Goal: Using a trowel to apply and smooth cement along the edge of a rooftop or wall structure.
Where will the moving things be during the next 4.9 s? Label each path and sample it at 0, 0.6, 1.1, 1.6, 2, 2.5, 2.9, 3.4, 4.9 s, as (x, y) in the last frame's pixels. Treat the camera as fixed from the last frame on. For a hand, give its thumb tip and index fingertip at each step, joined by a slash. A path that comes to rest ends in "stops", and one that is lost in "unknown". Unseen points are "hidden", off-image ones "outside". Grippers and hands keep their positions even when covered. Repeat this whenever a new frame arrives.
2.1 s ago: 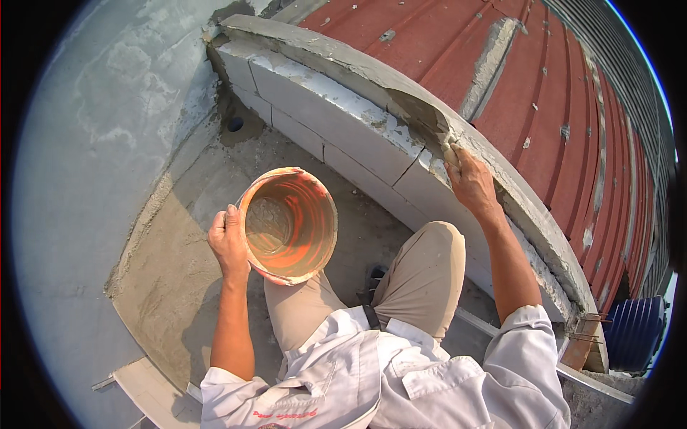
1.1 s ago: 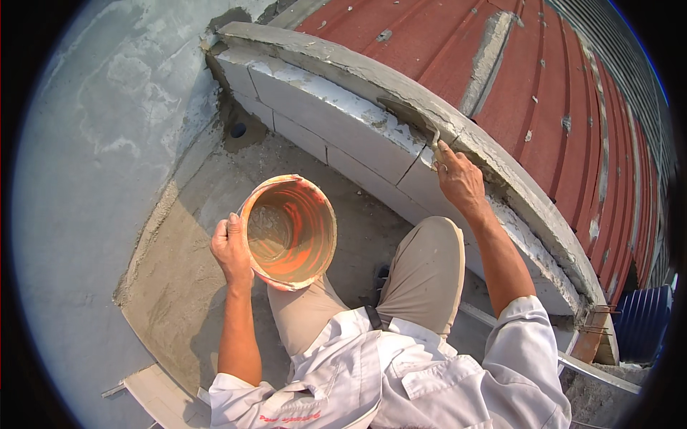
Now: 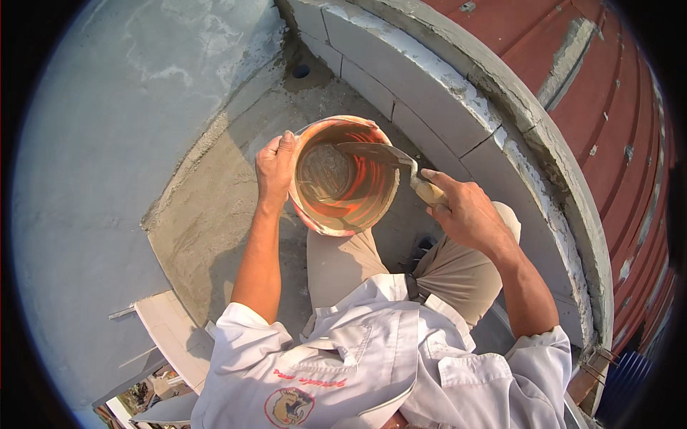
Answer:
orange plastic bucket: (343, 175) (352, 179) (357, 183) (359, 184) (370, 189) (350, 174) (345, 171) (351, 170) (326, 176)
trowel with wooden handle: (395, 161) (352, 172) (358, 192) (369, 184) (373, 200) (351, 201) (508, 109) (508, 110) (446, 87)
left hand: (287, 134)/(297, 152) (301, 131)/(314, 146) (313, 133)/(322, 152) (321, 133)/(326, 156) (342, 143)/(346, 158) (287, 134)/(306, 144) (285, 135)/(302, 143) (294, 132)/(310, 141) (257, 152)/(277, 153)
right hand: (440, 202)/(429, 171) (390, 220)/(384, 195) (395, 230)/(384, 202) (402, 232)/(395, 203) (393, 238)/(395, 237) (396, 227)/(382, 224) (518, 170)/(526, 137) (523, 162)/(527, 137) (430, 124)/(446, 120)

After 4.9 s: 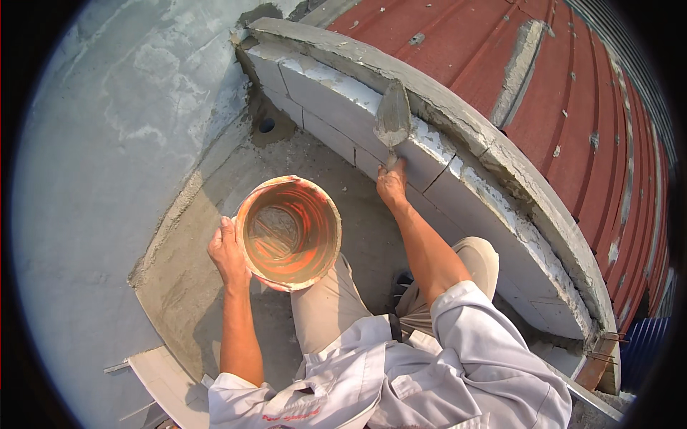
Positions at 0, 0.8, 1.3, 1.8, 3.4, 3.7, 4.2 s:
orange plastic bucket: (289, 233) (254, 248) (256, 246) (250, 255) (261, 243) (264, 240) (269, 239)
trowel with wooden handle: (393, 125) (370, 191) (421, 169) (356, 118) (422, 153) (428, 132) (427, 132)
left hand: (223, 218)/(241, 216) (193, 248)/(208, 243) (194, 247)/(208, 240) (186, 258)/(200, 249) (198, 236)/(214, 234) (199, 233)/(216, 231) (203, 232)/(221, 229)
right hand: (382, 165)/(397, 158) (365, 216)/(364, 226) (408, 208)/(419, 209) (352, 153)/(365, 155) (465, 162)/(465, 150) (461, 144)/(465, 142) (464, 141)/(469, 141)

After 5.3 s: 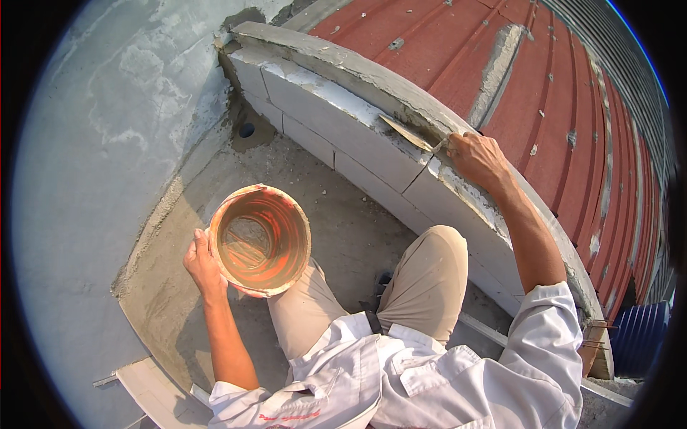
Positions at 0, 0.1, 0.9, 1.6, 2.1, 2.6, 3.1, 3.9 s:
orange plastic bucket: (260, 240) (260, 239) (264, 235) (283, 229) (286, 229) (287, 224) (288, 224) (295, 232)
trowel with wooden handle: (415, 138) (417, 137) (435, 137) (420, 161) (486, 163) (449, 206) (517, 259) (399, 224)
left hand: (195, 232)/(211, 229) (195, 232)/(212, 228) (197, 228)/(214, 223) (215, 211)/(233, 212) (224, 203)/(240, 204) (228, 198)/(244, 202) (232, 196)/(248, 203) (241, 197)/(252, 217)
right hand: (452, 148)/(459, 147) (451, 149)/(459, 147) (473, 153)/(483, 146) (451, 183)/(457, 184) (501, 213)/(509, 212) (465, 261)/(473, 252) (526, 288)/(533, 287) (445, 270)/(446, 249)

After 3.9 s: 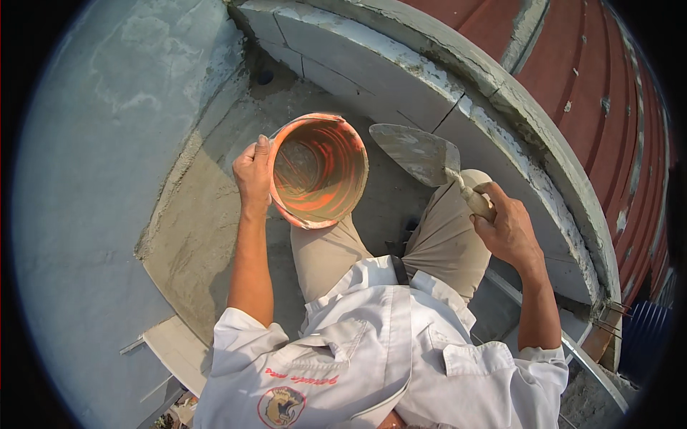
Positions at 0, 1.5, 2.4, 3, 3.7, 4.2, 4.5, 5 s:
orange plastic bucket: (318, 171) (318, 162) (312, 163) (314, 161) (316, 156) (293, 159) (294, 159) (312, 147)
trowel with wooden handle: (429, 163) (476, 80) (484, 85) (516, 140) (360, 165) (379, 183) (354, 155) (391, 143)
left hand: (259, 137)/(271, 157) (250, 145)/(270, 145) (246, 148)/(267, 146) (248, 140)/(267, 142) (250, 133)/(265, 136) (230, 153)/(241, 153) (230, 148)/(242, 149) (252, 103)/(264, 115)
right hand: (478, 218)/(480, 194) (499, 128)/(502, 106) (501, 136)/(507, 112) (544, 172)/(543, 182) (402, 204)/(411, 191) (431, 216)/(436, 207) (397, 206)/(409, 189) (435, 160)/(445, 151)

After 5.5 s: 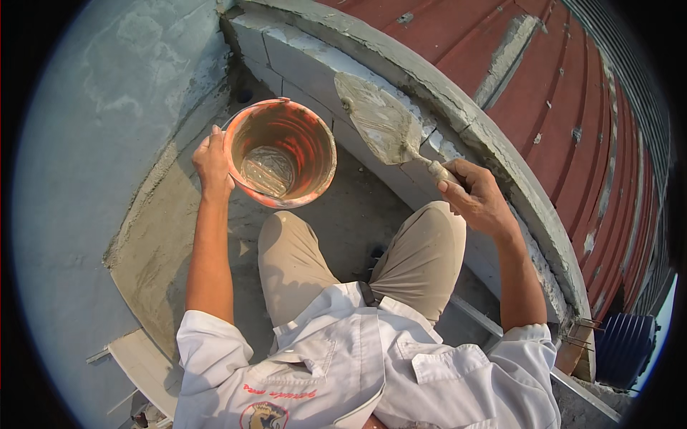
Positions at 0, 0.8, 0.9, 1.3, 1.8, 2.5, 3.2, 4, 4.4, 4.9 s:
orange plastic bucket: (279, 152) (281, 183) (283, 182) (290, 177) (301, 177) (300, 172) (323, 154) (314, 152) (320, 141) (325, 140)
trowel with wooden handle: (391, 130) (443, 139) (443, 140) (453, 145) (450, 142) (535, 252) (362, 147) (332, 159) (340, 132) (345, 153)
left hand: (214, 127)/(228, 132) (221, 158)/(236, 162) (223, 155)/(238, 160) (231, 149)/(244, 153) (242, 146)/(256, 153) (242, 135)/(257, 141) (265, 98)/(268, 127) (257, 100)/(261, 125) (273, 85)/(274, 111) (287, 85)/(286, 109)
right hand: (436, 186)/(446, 187) (465, 170)/(474, 173) (463, 168)/(473, 173) (481, 171)/(488, 185) (468, 164)/(474, 171) (550, 279)/(551, 289) (390, 203)/(392, 178) (378, 195)/(371, 170) (374, 190)/(369, 164) (371, 191)/(374, 171)

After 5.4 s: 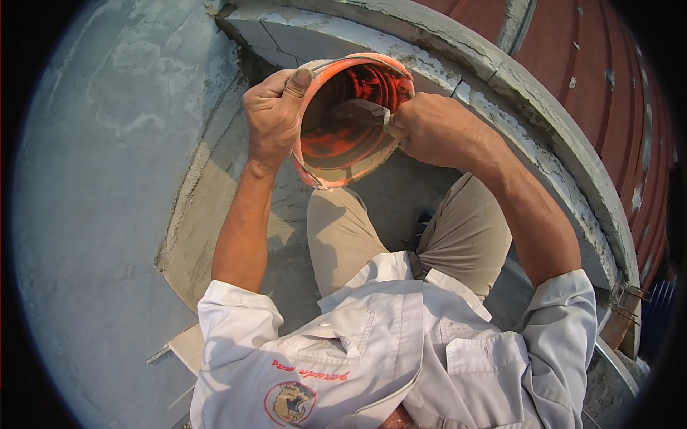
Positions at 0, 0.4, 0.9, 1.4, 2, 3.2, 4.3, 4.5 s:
orange plastic bucket: (350, 120) (318, 118) (302, 127) (303, 149) (313, 148) (323, 146) (322, 143) (310, 148)
trowel with wooden handle: (368, 116) (322, 145) (392, 97) (533, 123) (549, 166) (520, 234) (563, 192) (604, 150)
left hand: (301, 70)/(314, 83) (239, 94)/(260, 110) (221, 126)/(242, 122) (227, 143)/(246, 139) (239, 133)/(259, 132) (251, 122)/(272, 122) (251, 119)/(270, 122) (239, 131)/(258, 133)
right hand: (412, 133)/(410, 131) (373, 163)/(368, 162) (446, 148)/(436, 146) (532, 192)/(539, 176) (547, 220)/(559, 199) (494, 256)/(506, 256) (572, 240)/(567, 254) (584, 216)/(587, 216)

